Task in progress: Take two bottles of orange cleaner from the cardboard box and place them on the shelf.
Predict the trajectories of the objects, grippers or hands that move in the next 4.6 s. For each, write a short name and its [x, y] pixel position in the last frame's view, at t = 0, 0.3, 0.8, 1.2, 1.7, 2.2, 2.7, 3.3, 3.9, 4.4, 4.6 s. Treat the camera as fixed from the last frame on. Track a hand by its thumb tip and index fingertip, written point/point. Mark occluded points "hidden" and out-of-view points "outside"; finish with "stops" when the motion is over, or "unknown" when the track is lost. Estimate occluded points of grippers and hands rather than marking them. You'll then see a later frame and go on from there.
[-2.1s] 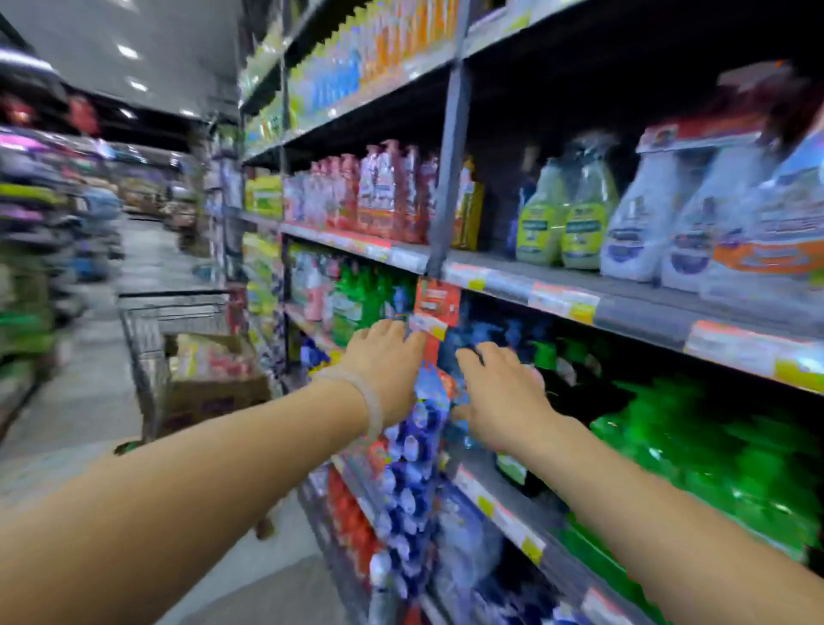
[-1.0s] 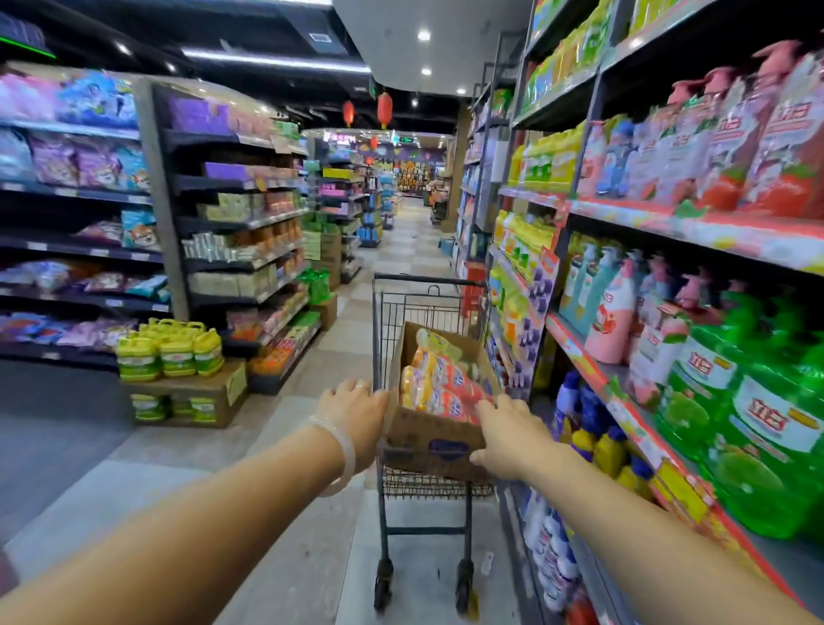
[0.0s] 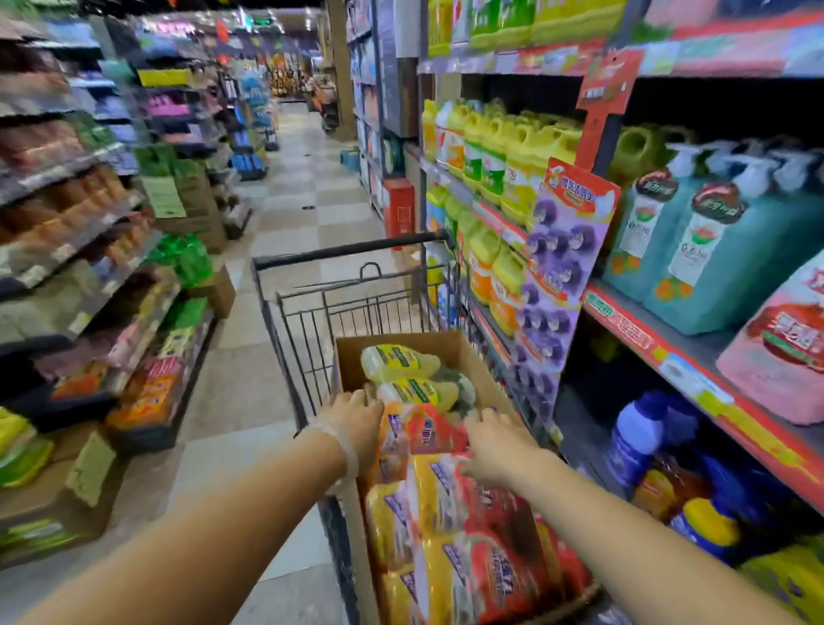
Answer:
orange cleaner twin pack with blue-yellow band: [418, 433] [418, 433] [426, 444] [418, 412] [463, 349] outside hidden hidden hidden hidden hidden
left hand: [381, 449]/[377, 404] [403, 408]/[406, 380] [418, 415]/[425, 402] [425, 402]/[435, 383] [435, 347]/[452, 335] outside unknown
right hand: [456, 461]/[470, 424] [449, 433]/[466, 414] [474, 455]/[473, 470] [461, 441]/[480, 459] [469, 377]/[494, 359] outside unknown

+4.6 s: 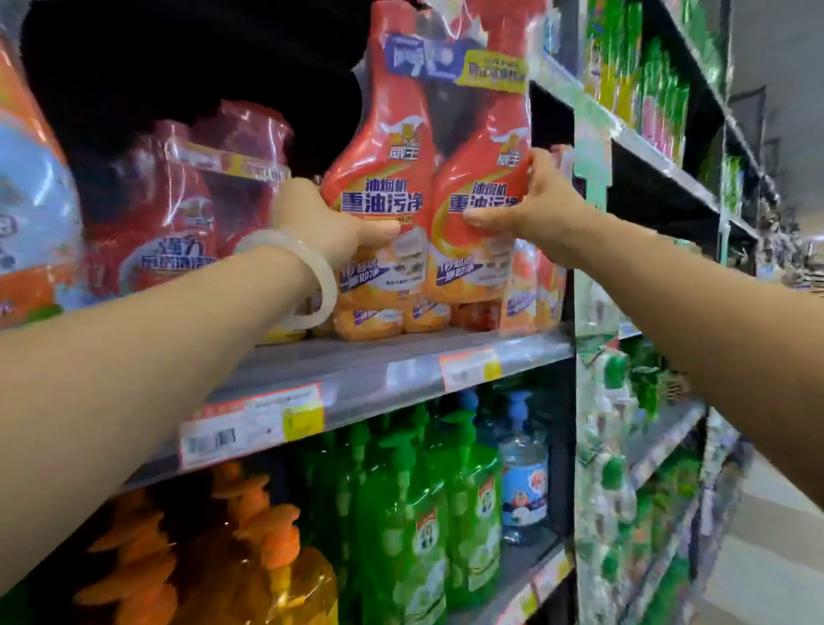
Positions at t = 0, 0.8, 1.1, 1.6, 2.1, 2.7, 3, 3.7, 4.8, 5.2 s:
orange cleaner twin pack with blue-yellow band: [431, 180] [419, 243] [426, 243] [434, 242] [436, 226] stops
left hand: [405, 226]/[363, 215] [421, 273]/[356, 267] [420, 278]/[372, 275] [422, 275]/[371, 273] [322, 339]/[275, 260] unknown
right hand: [463, 222]/[498, 172] [436, 267]/[470, 238] [444, 267]/[476, 242] [443, 279]/[472, 246] [350, 344]/[353, 256] unknown

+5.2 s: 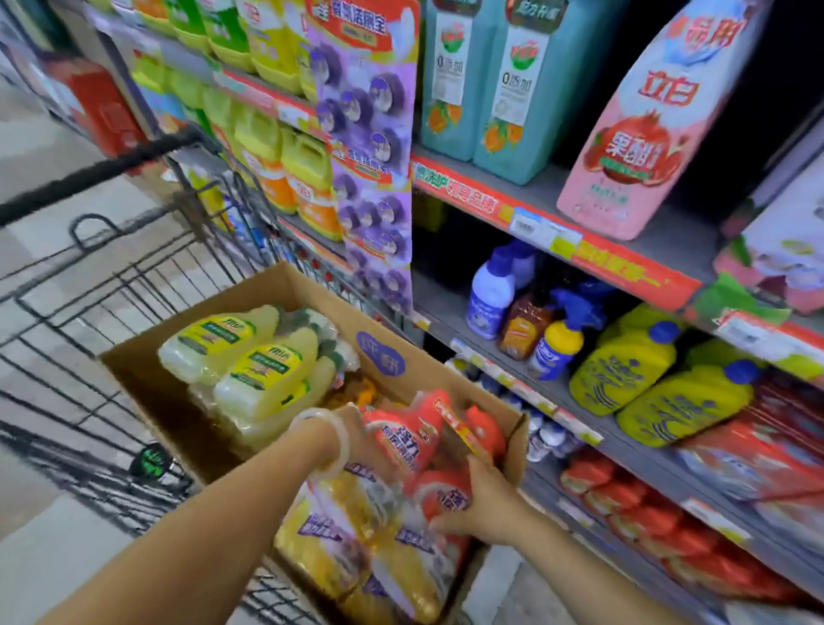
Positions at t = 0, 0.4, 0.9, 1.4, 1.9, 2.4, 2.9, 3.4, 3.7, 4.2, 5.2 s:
orange cleaner twin pack with red-yellow band: [402, 487] [404, 480] [482, 420] hidden hidden hidden hidden hidden hidden hidden hidden
left hand: [400, 472]/[366, 433] [388, 491]/[372, 442] [438, 482]/[429, 412] unknown
right hand: [415, 533]/[456, 445] [409, 526]/[462, 490] [491, 487]/[530, 448] unknown

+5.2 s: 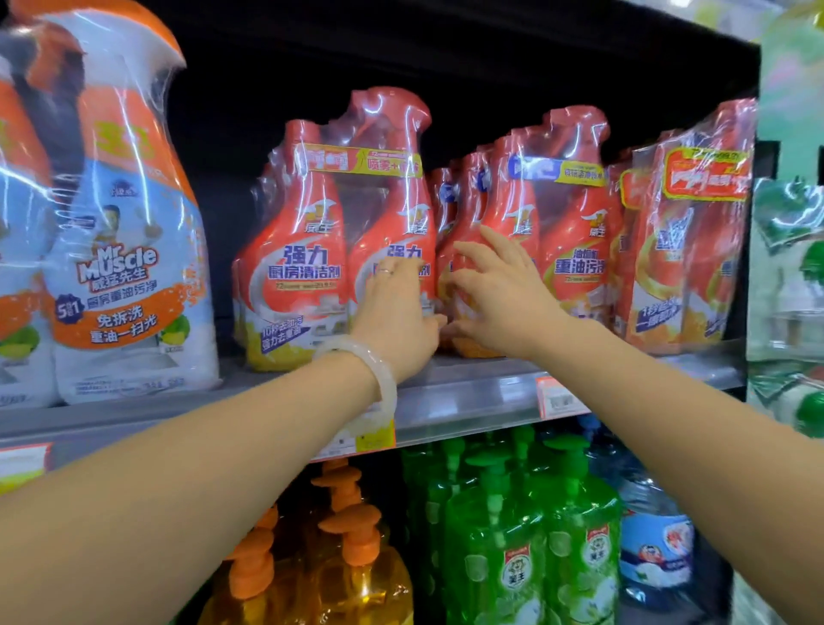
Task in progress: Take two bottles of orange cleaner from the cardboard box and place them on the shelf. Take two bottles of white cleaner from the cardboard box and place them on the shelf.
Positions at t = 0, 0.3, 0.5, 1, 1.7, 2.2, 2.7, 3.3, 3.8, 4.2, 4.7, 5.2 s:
left hand: [441, 311]/[421, 262] [524, 301]/[466, 299] [527, 303]/[450, 284] [544, 316]/[490, 295] [482, 348]/[455, 321] unknown
right hand: [445, 328]/[446, 278] [530, 330]/[556, 271] [539, 329]/[579, 282] [552, 329]/[598, 283] [493, 322]/[526, 269] unknown

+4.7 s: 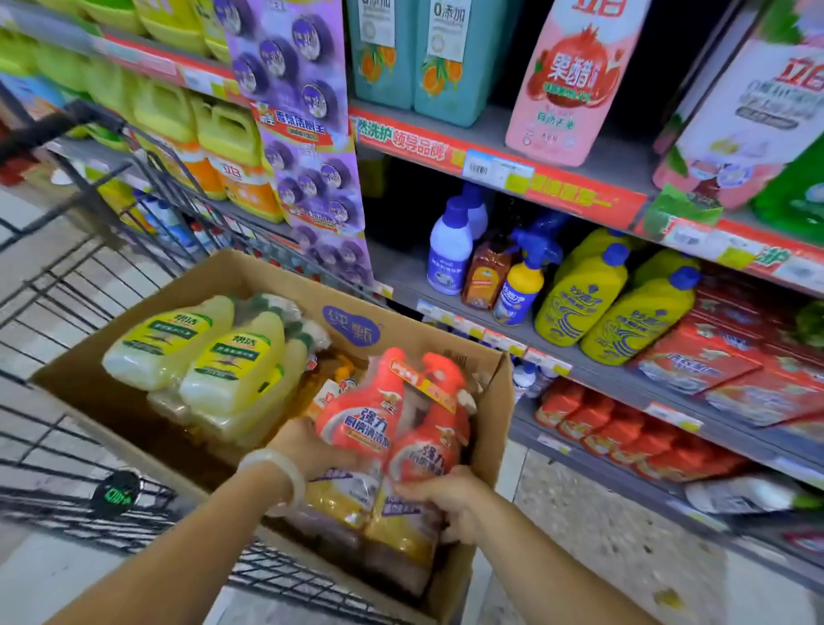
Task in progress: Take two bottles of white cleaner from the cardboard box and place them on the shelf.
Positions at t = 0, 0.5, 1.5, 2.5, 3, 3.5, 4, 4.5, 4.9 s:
orange cleaner twin pack with red-yellow band: [384, 457] [567, 355] hidden hidden hidden hidden hidden hidden hidden
left hand: [372, 467]/[350, 439] [519, 440]/[483, 366] unknown
right hand: [382, 494]/[417, 472] [595, 468]/[633, 415] unknown

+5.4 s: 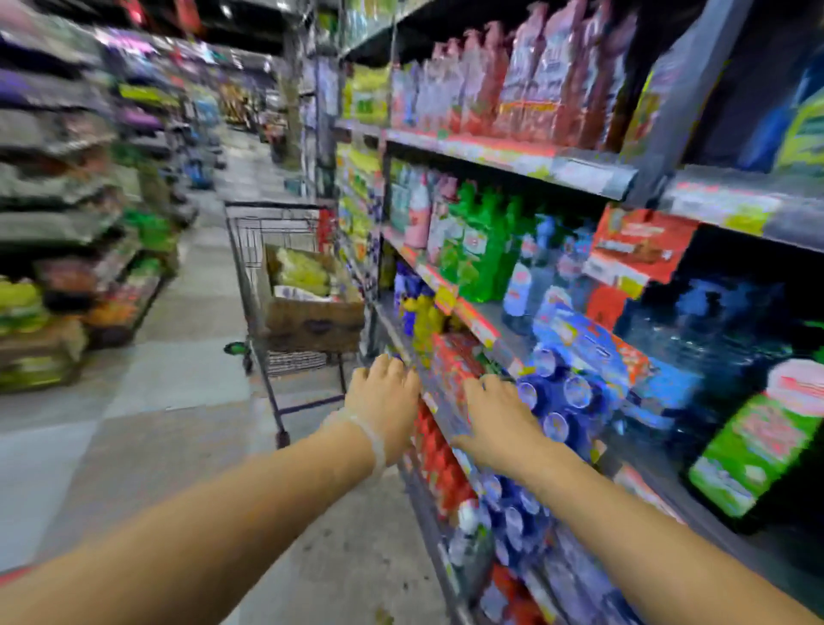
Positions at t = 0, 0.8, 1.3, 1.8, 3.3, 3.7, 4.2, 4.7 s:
white cleaner twin pack: [303, 295] [303, 295] [303, 295] [299, 296] [312, 256] [322, 231] [322, 239] [533, 234]
left hand: [404, 408]/[411, 361] [230, 315]/[236, 290] [254, 257]/[256, 243] [291, 283]/[298, 274] [284, 237]/[302, 253] [279, 228]/[310, 239] [296, 249]/[317, 242] [463, 248]/[494, 244]
right hand: [447, 431]/[465, 387] [276, 329]/[293, 313] [283, 265]/[296, 258] [305, 289]/[321, 288] [304, 267]/[315, 272] [300, 247]/[322, 245] [271, 253]/[288, 244] [465, 261]/[499, 236]

